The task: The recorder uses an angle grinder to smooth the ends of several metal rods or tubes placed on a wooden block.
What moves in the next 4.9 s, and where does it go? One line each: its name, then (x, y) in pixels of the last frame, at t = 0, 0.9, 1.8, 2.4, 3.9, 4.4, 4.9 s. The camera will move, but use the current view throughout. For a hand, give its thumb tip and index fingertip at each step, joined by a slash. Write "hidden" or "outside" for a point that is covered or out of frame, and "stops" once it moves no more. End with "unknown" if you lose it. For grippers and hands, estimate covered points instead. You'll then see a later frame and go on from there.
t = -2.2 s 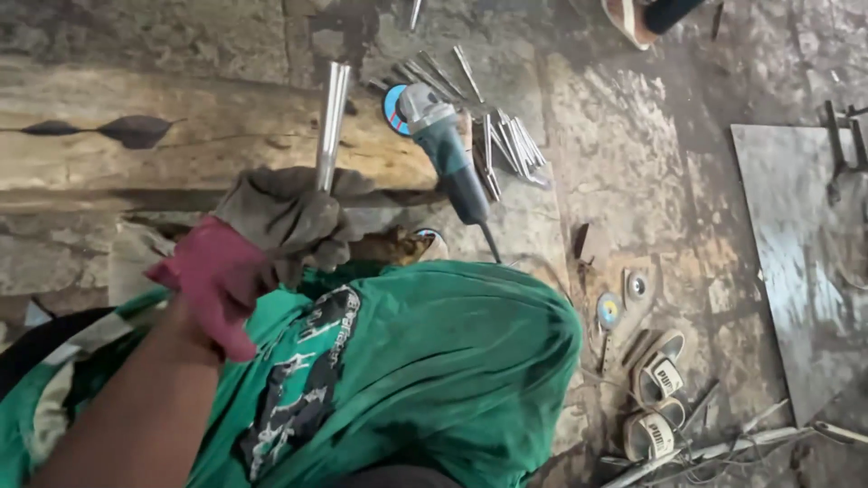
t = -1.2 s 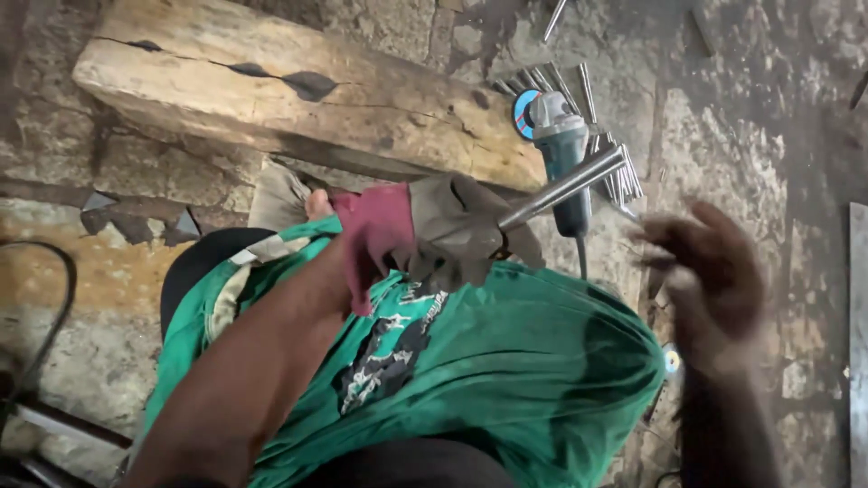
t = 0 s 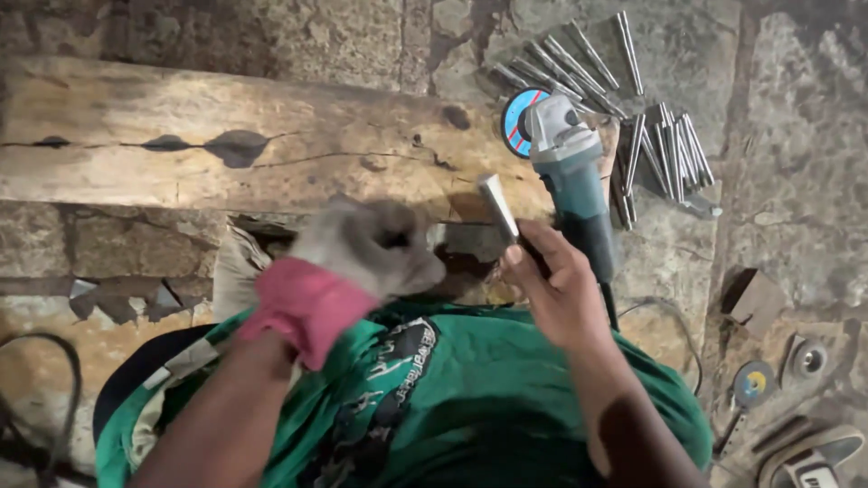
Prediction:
tapered shiny metal rod: (509, 228) (507, 262) (505, 265) (506, 268) (450, 188) (456, 201) (459, 192)
teal angle grinder with blue disc: (571, 179) (571, 179) (571, 179) (571, 179) (571, 179) (606, 192) (602, 192)
left hand: (423, 268)/(415, 260) (405, 282)/(409, 228) (415, 298)/(409, 235) (426, 276)/(429, 248) (400, 214)/(393, 203) (402, 199)/(393, 187) (409, 201)/(401, 192)
right hand: (513, 251)/(507, 233) (503, 271)/(517, 250) (491, 278)/(513, 256) (504, 279)/(513, 264) (622, 205)/(628, 202) (580, 204)/(647, 163) (573, 200)/(638, 170)

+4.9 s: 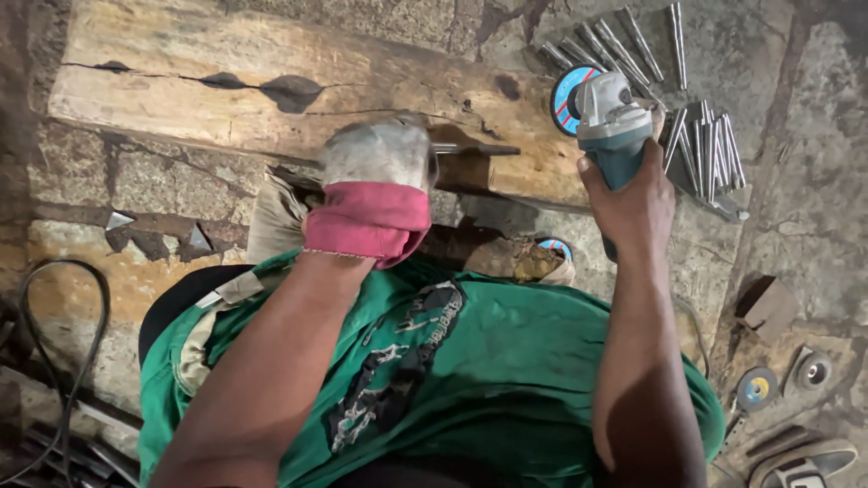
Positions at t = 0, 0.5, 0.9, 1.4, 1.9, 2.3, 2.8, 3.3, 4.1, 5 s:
tapered shiny metal rod: (465, 149) (463, 146) (446, 138) (446, 138) (446, 138) (446, 138) (446, 138) (462, 153) (479, 156) (481, 156)
teal angle grinder with blue disc: (617, 152) (618, 150) (656, 142) (595, 131) (593, 126) (575, 129) (656, 128) (708, 110) (620, 168) (606, 174)
left hand: (413, 154)/(405, 144) (402, 151)/(395, 150) (441, 133)/(439, 125) (494, 226)/(488, 194) (443, 223)/(440, 203) (483, 236)/(472, 213) (426, 158)/(419, 152) (418, 161)/(414, 147) (441, 157)/(429, 178) (446, 169)/(437, 171)
right hand: (581, 165)/(651, 137) (584, 177)/(643, 146) (626, 166)/(642, 134) (634, 156)/(584, 133) (643, 146)/(564, 131) (602, 171)/(547, 138) (651, 180)/(628, 130) (655, 162)/(718, 106) (599, 215)/(630, 166) (587, 216)/(629, 166)

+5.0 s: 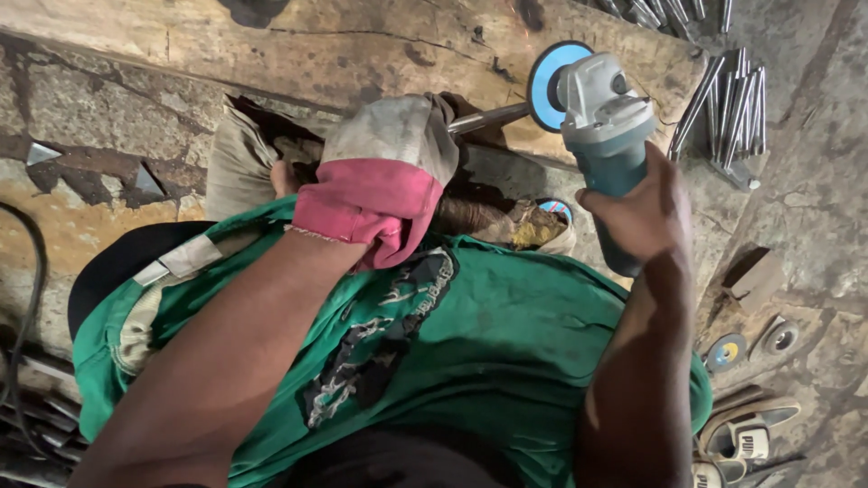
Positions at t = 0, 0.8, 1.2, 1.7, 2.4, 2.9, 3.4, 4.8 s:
teal angle grinder with blue disc: (609, 152) (607, 141) (608, 145) (589, 151) (590, 147) (614, 143) (591, 148) (605, 144)
left hand: (439, 133)/(428, 135) (434, 138)/(428, 128) (423, 133)/(416, 119) (428, 134)/(421, 132) (428, 144)/(427, 119) (430, 130)/(422, 133) (434, 131)/(425, 135) (422, 172)/(407, 146)
right hand: (584, 197)/(631, 145) (574, 182)/(616, 138) (578, 185)/(612, 140) (563, 191)/(602, 146) (563, 192)/(602, 144) (588, 184)/(623, 140) (568, 191)/(606, 143) (579, 189)/(614, 144)

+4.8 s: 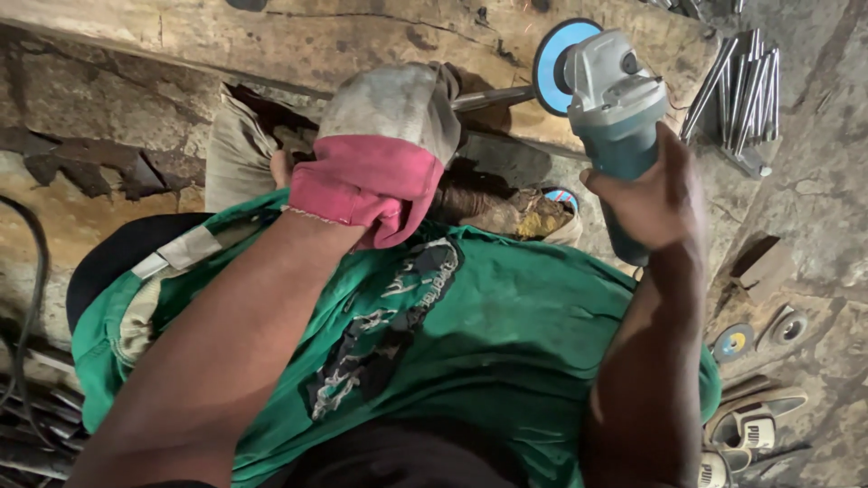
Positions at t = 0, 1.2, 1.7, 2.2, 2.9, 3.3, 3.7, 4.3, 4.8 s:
teal angle grinder with blue disc: (620, 133) (630, 126) (614, 137) (586, 139) (628, 128) (616, 133) (585, 134) (620, 141) (602, 144)
left hand: (429, 161)/(413, 133) (435, 100)/(422, 108) (420, 106)/(424, 78) (415, 105)/(427, 84) (424, 115)/(423, 66) (434, 96)/(430, 90) (437, 119)/(426, 106) (444, 97)/(427, 107) (438, 95)/(425, 87)
right hand: (591, 179)/(628, 132) (600, 167)/(647, 119) (584, 182)/(631, 128) (563, 186)/(600, 142) (598, 173)/(632, 128) (584, 178)/(618, 130) (569, 180)/(596, 131) (597, 176)/(640, 133) (582, 185)/(618, 138)

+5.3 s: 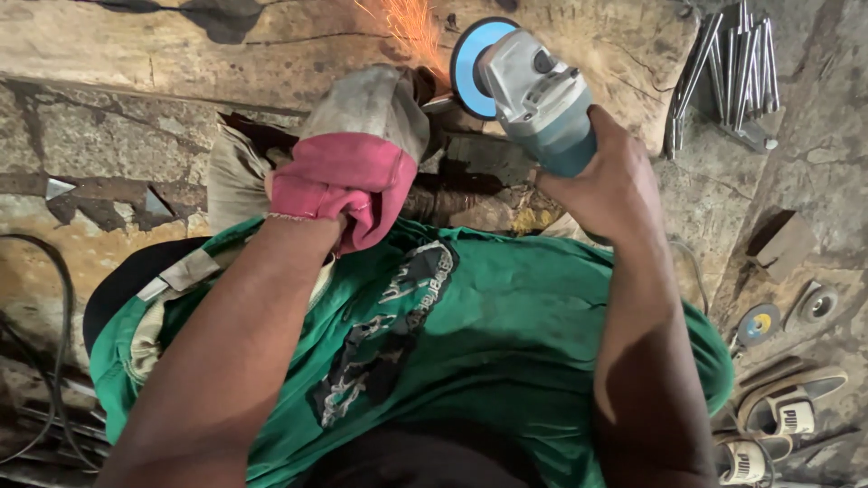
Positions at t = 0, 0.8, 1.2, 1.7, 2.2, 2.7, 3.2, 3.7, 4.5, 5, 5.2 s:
tapered shiny metal rod: (442, 104) (454, 99) (457, 99) (455, 99) (453, 102) (448, 98) (455, 92) (451, 93) (452, 91) (459, 96) (450, 99)
teal angle grinder with blue disc: (549, 129) (569, 127) (580, 121) (608, 120) (572, 128) (564, 127) (608, 112) (582, 118) (599, 115) (589, 127) (563, 136)
left hand: (404, 113)/(394, 78) (404, 117)/(400, 92) (400, 119)/(393, 108) (409, 107)/(402, 106) (405, 115)/(393, 118) (404, 112)/(393, 104) (396, 100)/(386, 93) (401, 104)/(403, 98) (403, 101)/(393, 104) (406, 102)/(396, 94) (408, 103)/(403, 105)
right hand: (542, 177)/(573, 125) (556, 176)/(583, 122) (562, 172)/(594, 114) (586, 164)/(631, 107) (558, 180)/(594, 120) (551, 178)/(584, 122) (584, 162)/(640, 98) (561, 167)/(608, 102) (577, 162)/(640, 97) (569, 175)/(605, 125) (550, 188)/(583, 132)

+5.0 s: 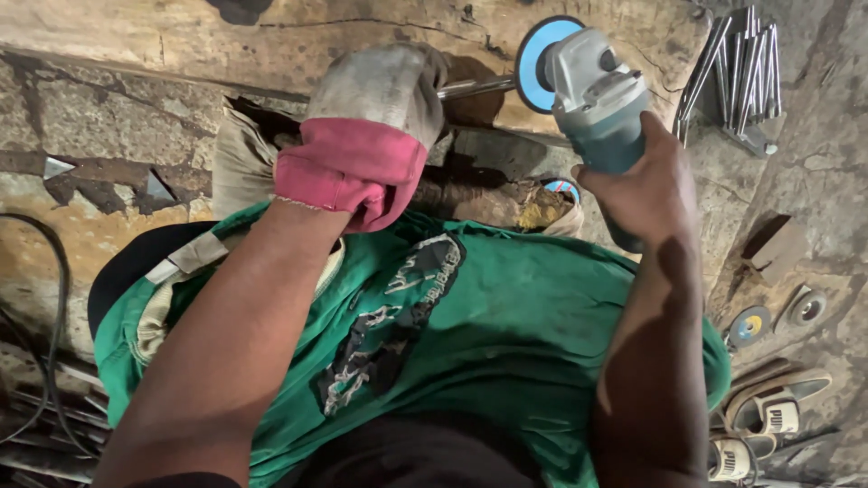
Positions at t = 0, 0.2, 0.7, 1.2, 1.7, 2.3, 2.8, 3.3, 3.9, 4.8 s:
tapered shiny metal rod: (476, 88) (466, 91) (473, 89) (466, 92) (470, 85) (471, 91) (475, 92) (470, 92) (476, 92) (453, 93)
teal angle grinder with blue disc: (604, 126) (577, 134) (597, 132) (576, 129) (630, 116) (590, 126) (600, 123) (587, 127) (625, 126) (601, 117)
left hand: (423, 91)/(412, 83) (424, 93)/(419, 95) (423, 97)/(421, 93) (427, 103)/(426, 77) (430, 104)/(422, 85) (432, 110)/(424, 92) (431, 109)/(422, 96) (429, 107)/(419, 94) (426, 111)/(415, 89) (408, 117)/(406, 82)
right hand: (581, 173)/(619, 124) (562, 186)/(596, 130) (573, 176)/(616, 130) (562, 179)/(595, 124) (605, 167)/(681, 97) (573, 178)/(604, 123) (575, 173)/(613, 119) (571, 178)/(601, 122) (600, 173)/(639, 122) (575, 166)/(603, 117)

